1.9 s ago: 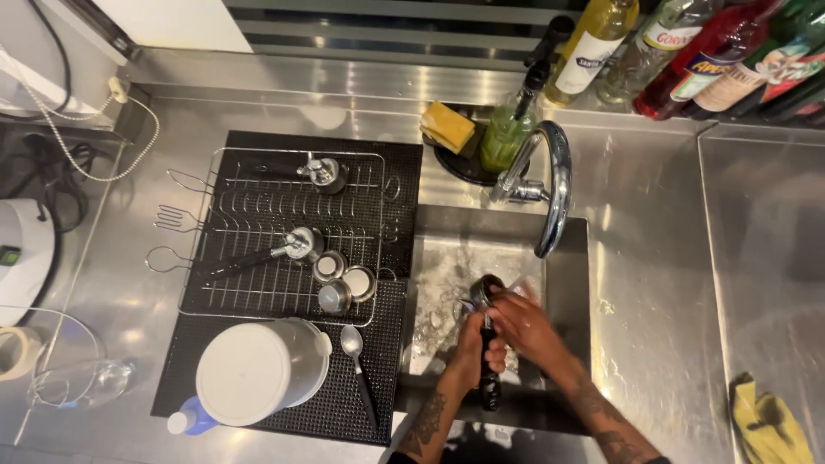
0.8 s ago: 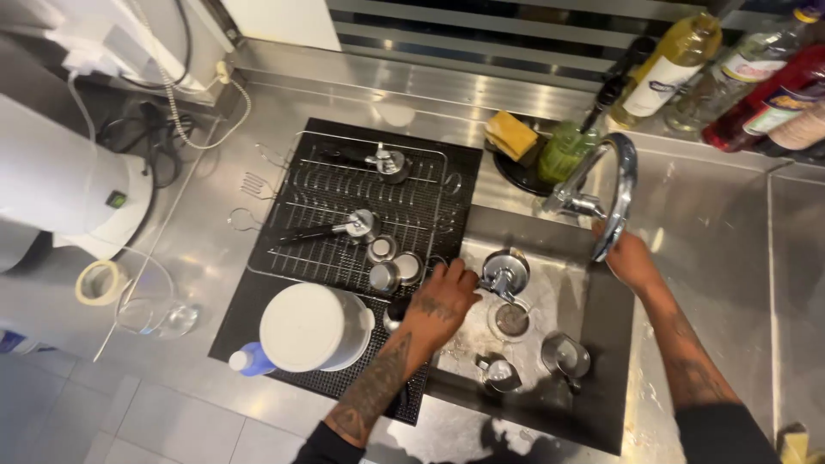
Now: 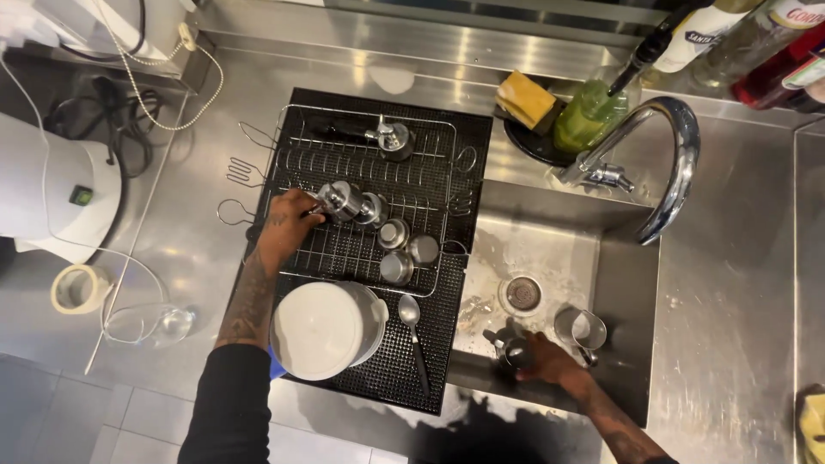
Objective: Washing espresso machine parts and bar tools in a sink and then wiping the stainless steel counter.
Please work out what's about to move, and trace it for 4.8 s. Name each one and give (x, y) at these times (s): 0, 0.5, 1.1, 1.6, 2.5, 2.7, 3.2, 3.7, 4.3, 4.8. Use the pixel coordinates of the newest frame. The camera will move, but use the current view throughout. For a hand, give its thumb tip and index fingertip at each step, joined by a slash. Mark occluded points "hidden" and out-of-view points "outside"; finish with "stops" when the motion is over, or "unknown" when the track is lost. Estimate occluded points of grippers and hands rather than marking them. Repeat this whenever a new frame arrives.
steel milk pitcher: (516, 351) (526, 334) (586, 293) (630, 274) (636, 273) (635, 271) (614, 268) (583, 267) (587, 285) (571, 272)
left hand: (324, 221)/(322, 206) (337, 237)/(324, 224) (590, 303)/(552, 281) (596, 253)/(576, 257) (595, 250)/(587, 259) (595, 250)/(586, 260) (574, 254)/(577, 257) (543, 288)/(545, 281) (560, 268)/(563, 264) (548, 270)/(548, 250)
right hand: (521, 371)/(521, 333) (539, 344)/(539, 321) (625, 265)/(634, 244) (644, 225)/(642, 182) (652, 216)/(646, 192) (657, 217)/(651, 195) (640, 240)/(638, 225) (599, 292)/(587, 282) (597, 284)/(578, 282) (585, 266)/(576, 274)

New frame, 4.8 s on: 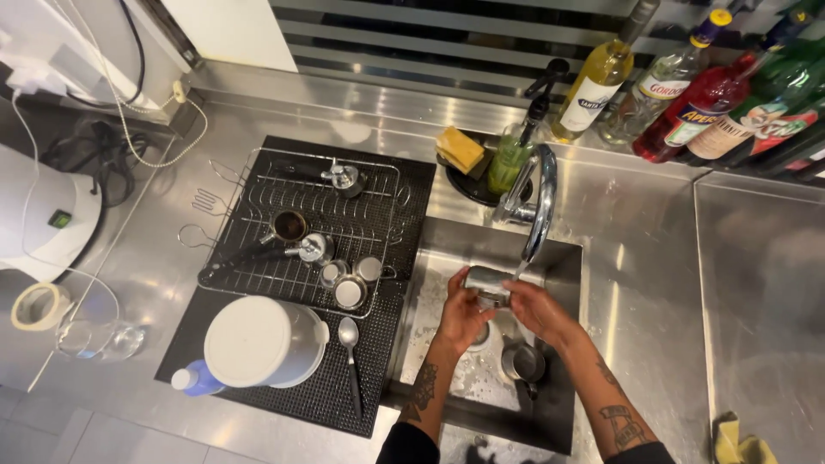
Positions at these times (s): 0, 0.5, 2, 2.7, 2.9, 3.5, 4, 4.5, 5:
steel milk pitcher: (489, 285) (492, 302) (428, 331) (320, 371) (325, 374) (317, 385) stops
steel milk pitcher with dark interior: (523, 363) hidden (516, 346) (494, 296) (492, 301) (476, 291) (510, 293) (495, 293) (496, 289)
left hand: (469, 283)/(473, 267) (458, 310)/(465, 307) (443, 352)/(424, 306) (303, 410)/(312, 365) (312, 416)/(315, 372) (387, 400)/(364, 379) (508, 286)/(497, 273) (496, 272)/(478, 269) (476, 271)/(496, 293)
right hand: (508, 283)/(503, 292) (503, 318)/(489, 307) (515, 354)/(516, 357) (495, 318)/(492, 312) (494, 317)/(493, 316) (491, 296)/(495, 296) (526, 285)/(521, 283) (503, 297)/(511, 300) (509, 286)/(505, 278)

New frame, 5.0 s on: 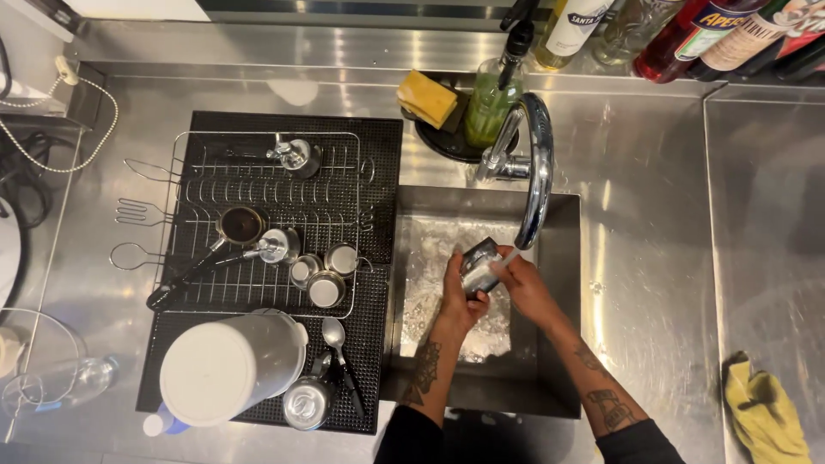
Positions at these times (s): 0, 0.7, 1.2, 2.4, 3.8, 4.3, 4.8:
steel milk pitcher with dark interior: (481, 267) (493, 275) (465, 276) (468, 303) (455, 291) (414, 300) (437, 334)
yellow sponge: (427, 98) (427, 98) (427, 98) (427, 98) (427, 98) (408, 94) (515, 311)
left hand: (455, 249)/(481, 270) (492, 262)/(470, 255) (440, 267)/(439, 258) (432, 289)/(451, 283) (422, 276)/(448, 278) (432, 335)/(430, 301) (403, 324)/(418, 315)
right hand: (494, 264)/(489, 254) (511, 264)/(501, 262) (485, 273)/(473, 254) (494, 285)/(489, 283) (487, 270)/(478, 272) (403, 114)/(417, 86) (525, 321)/(516, 294)

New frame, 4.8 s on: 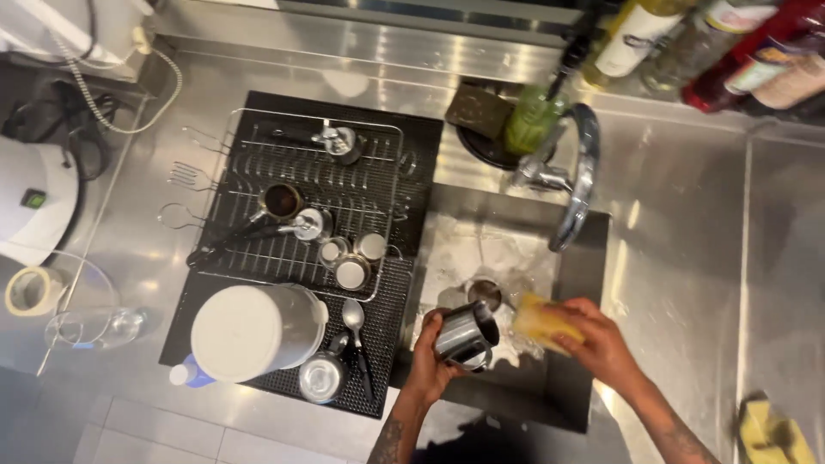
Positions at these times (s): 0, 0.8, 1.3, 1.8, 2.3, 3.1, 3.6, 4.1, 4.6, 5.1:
steel milk pitcher with dark interior: (465, 334) (518, 367) (521, 358) (503, 357) (507, 361) (494, 291) (498, 267) (502, 281) (496, 288) (485, 296)
yellow sponge: (544, 322) (550, 351) (568, 343) (588, 335) (531, 328) (480, 130) (488, 130) stops
yellow-green cleaning cloth: (775, 434) (775, 434) (775, 434) (775, 434) (775, 434) (775, 434) (775, 434) (775, 434) (775, 434) (819, 450)
left hand: (433, 318)/(448, 313) (501, 343)/(505, 335) (506, 341)/(510, 332) (481, 325)/(503, 330) (478, 330)/(509, 340) (489, 284)/(470, 269) (515, 292)/(488, 256) (512, 304)/(490, 266) (507, 310)/(490, 273) (491, 319)/(474, 277)
right hand: (555, 333)/(550, 305) (560, 382)/(557, 373) (570, 376)/(569, 370) (610, 358)/(584, 334) (546, 342)/(528, 321) (496, 146)/(492, 131) (524, 276)/(517, 260) (508, 272)/(517, 270) (513, 359)/(504, 338) outside/(802, 460)

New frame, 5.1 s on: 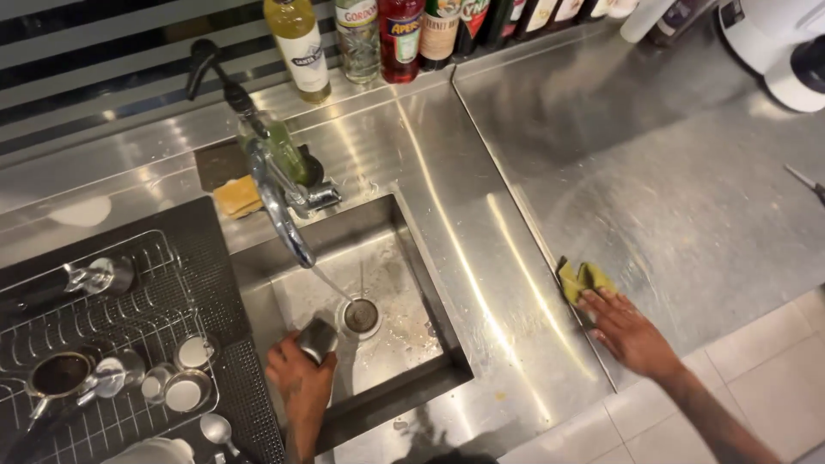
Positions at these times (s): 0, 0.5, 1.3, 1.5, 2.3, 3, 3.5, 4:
steel milk pitcher with dark interior: (316, 340) (326, 369) (328, 330) (338, 312) (342, 289) (333, 304) (339, 301) (347, 310)
yellow-green cleaning cloth: (584, 282) (397, 114) (356, 438) (453, 396) (474, 409) stops
left hand: (334, 355)/(294, 332) (331, 373)/(297, 363) (343, 352)/(305, 325) (360, 330)/(314, 304) (331, 288)/(320, 287) (323, 339)/(317, 330) (329, 358)/(330, 349) (336, 362)/(343, 355)
right hand: (596, 326)/(585, 295) (394, 138)/(394, 125) outside/(392, 460) (454, 443)/(436, 422) unknown

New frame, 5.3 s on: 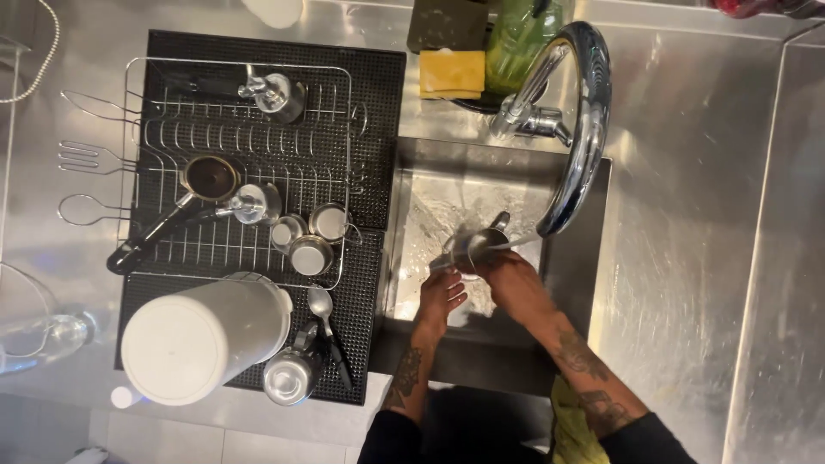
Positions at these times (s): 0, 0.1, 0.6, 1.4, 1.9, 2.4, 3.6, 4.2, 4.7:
steel milk pitcher with dark interior: (482, 249) (502, 243) (474, 297) (376, 368) (336, 348) (321, 370) (349, 378) stops
yellow-green cleaning cloth: (574, 428) (574, 428) (574, 428) (574, 428) (574, 428) (574, 428) outside outside outside
left hand: (445, 272)/(451, 268) (443, 276)/(444, 267) (449, 284)/(463, 279) (376, 408)/(364, 365) (360, 376)/(306, 338) (398, 397)/(371, 363) outside outside outside
right hand: (501, 276)/(476, 260) (503, 276)/(479, 260) (488, 324)/(485, 310) (566, 318)/(552, 308) (569, 157)/(573, 153) (513, 334)/(489, 293) outside outside outside

